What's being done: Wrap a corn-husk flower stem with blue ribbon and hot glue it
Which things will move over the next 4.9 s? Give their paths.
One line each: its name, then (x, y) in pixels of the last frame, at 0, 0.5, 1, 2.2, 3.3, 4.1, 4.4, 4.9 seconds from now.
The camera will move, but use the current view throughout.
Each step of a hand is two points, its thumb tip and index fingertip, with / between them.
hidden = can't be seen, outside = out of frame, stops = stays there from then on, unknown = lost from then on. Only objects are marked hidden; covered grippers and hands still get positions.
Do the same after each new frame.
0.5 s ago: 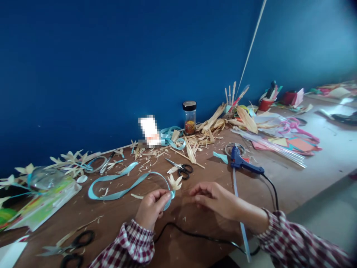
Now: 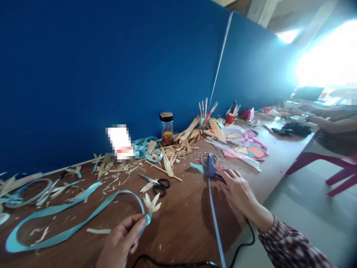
corn-husk flower: (151, 206) (151, 207) (147, 204) (151, 192) (163, 177) (151, 194) (146, 200) (143, 200)
long light-blue ribbon: (42, 245) (48, 241) (40, 247) (38, 252) (63, 230) outside outside outside
blue hot glue gun: (211, 168) (214, 166) (215, 163) (168, 177) (178, 168) (167, 181) (158, 185) (166, 177)
left hand: (148, 219)/(146, 221) (146, 219)/(146, 220) (142, 216)/(141, 219) (149, 203)/(148, 206) outside (132, 229)/(137, 221) (131, 239)/(137, 227) (142, 238)/(143, 211)
right hand: (220, 181)/(215, 175) (226, 173)/(220, 166) (218, 175)/(216, 165) (153, 199)/(156, 195) (161, 186)/(167, 183) (153, 203)/(157, 203) (149, 208)/(152, 203) (158, 199)/(164, 189)

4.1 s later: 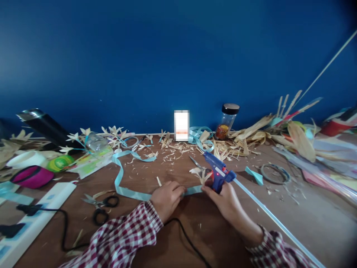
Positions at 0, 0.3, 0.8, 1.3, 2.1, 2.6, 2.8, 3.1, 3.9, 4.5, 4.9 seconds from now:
corn-husk flower: (202, 176) (196, 179) (192, 178) (187, 178) stops
long light-blue ribbon: (119, 189) (116, 192) (115, 192) (115, 193) (115, 193) (114, 193) (114, 193) (115, 193) (120, 177) (115, 184) (113, 194)
blue hot glue gun: (220, 172) (210, 172) (220, 168) (226, 181) (217, 188) (216, 188) (217, 187) (222, 185) (230, 180) (227, 185) (218, 189)
left hand: (180, 195)/(185, 192) (180, 202)/(184, 196) (187, 206)/(192, 187) (191, 209)/(194, 189) (191, 210)/(190, 194) (191, 209)/(190, 194) (191, 209)/(190, 194) (191, 208)/(190, 194) (187, 207)/(188, 189) (188, 208)/(189, 192) (189, 208)/(189, 193)
right hand: (203, 185)/(205, 186) (198, 187)/(201, 185) (208, 183)/(214, 178) (227, 197)/(228, 199) (222, 199)/(223, 200) (219, 198)/(220, 196) (222, 199)/(222, 198) (225, 196)/(226, 198) (227, 193)/(228, 194) (225, 200)/(226, 200) (220, 201)/(220, 196)

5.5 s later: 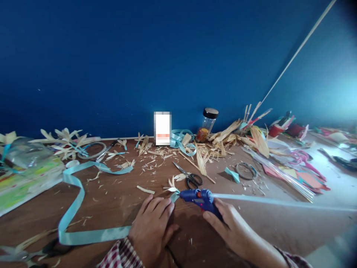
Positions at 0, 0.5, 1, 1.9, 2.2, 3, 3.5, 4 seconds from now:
blue hot glue gun: (202, 198) (204, 196) (205, 193) (201, 193) (202, 190) (200, 192) stops
right hand: (206, 212)/(206, 209) (208, 207)/(207, 207) (206, 206)/(207, 208) (200, 208)/(202, 207) (200, 205)/(204, 207) (197, 205)/(200, 206) stops

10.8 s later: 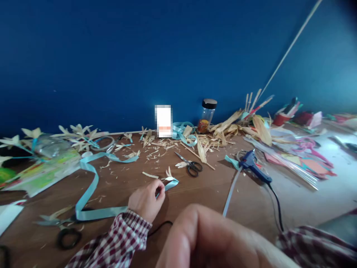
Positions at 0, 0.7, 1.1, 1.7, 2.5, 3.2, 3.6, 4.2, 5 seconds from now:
corn-husk flower: (168, 177) (173, 179) (178, 180) (175, 175) (177, 183) (179, 183) (180, 184) (178, 184) (176, 181)
long light-blue ribbon: (80, 214) (88, 201) (99, 193) (105, 189) (110, 190) (111, 191) stops
left hand: (160, 187)/(162, 190) (171, 185)/(170, 187) (176, 182)/(173, 185) (169, 181)/(169, 185) (177, 189)/(175, 194) (175, 194)/(177, 197) (175, 198)/(180, 198) (181, 198)/(179, 199) (177, 196)/(177, 197)
right hand: outside (180, 176)/(179, 183) (184, 170)/(180, 169) (179, 178)/(177, 182) (182, 188)/(179, 183) (181, 185)/(180, 183) (181, 188)/(182, 186) (177, 187)/(179, 185) (177, 187)/(180, 183)

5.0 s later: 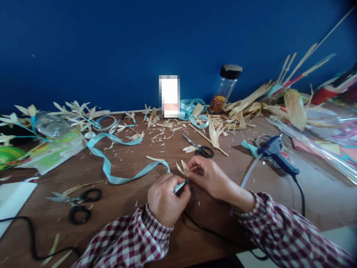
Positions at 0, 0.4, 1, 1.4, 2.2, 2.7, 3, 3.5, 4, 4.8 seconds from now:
corn-husk flower: (184, 168) (183, 167) (185, 164) (184, 163) (192, 164) (194, 165) (192, 168) (191, 169) (188, 168) (187, 165)
left hand: (185, 184)/(184, 185) (186, 180)/(183, 183) (184, 174)/(182, 177) (183, 175)/(182, 176) (183, 179)/(184, 185) (186, 183)/(184, 186) (187, 185)/(188, 186) (188, 185)/(189, 186) (187, 186)/(187, 187) (185, 182)/(183, 180)
right hand: (185, 175)/(188, 172) (185, 173)/(188, 170) (185, 169)/(188, 168) (183, 173)/(186, 174) (192, 175)/(196, 173) (194, 175)/(196, 168) (192, 176)/(194, 165) (191, 177)/(195, 165) (188, 176)/(194, 163) (184, 170)/(191, 161)

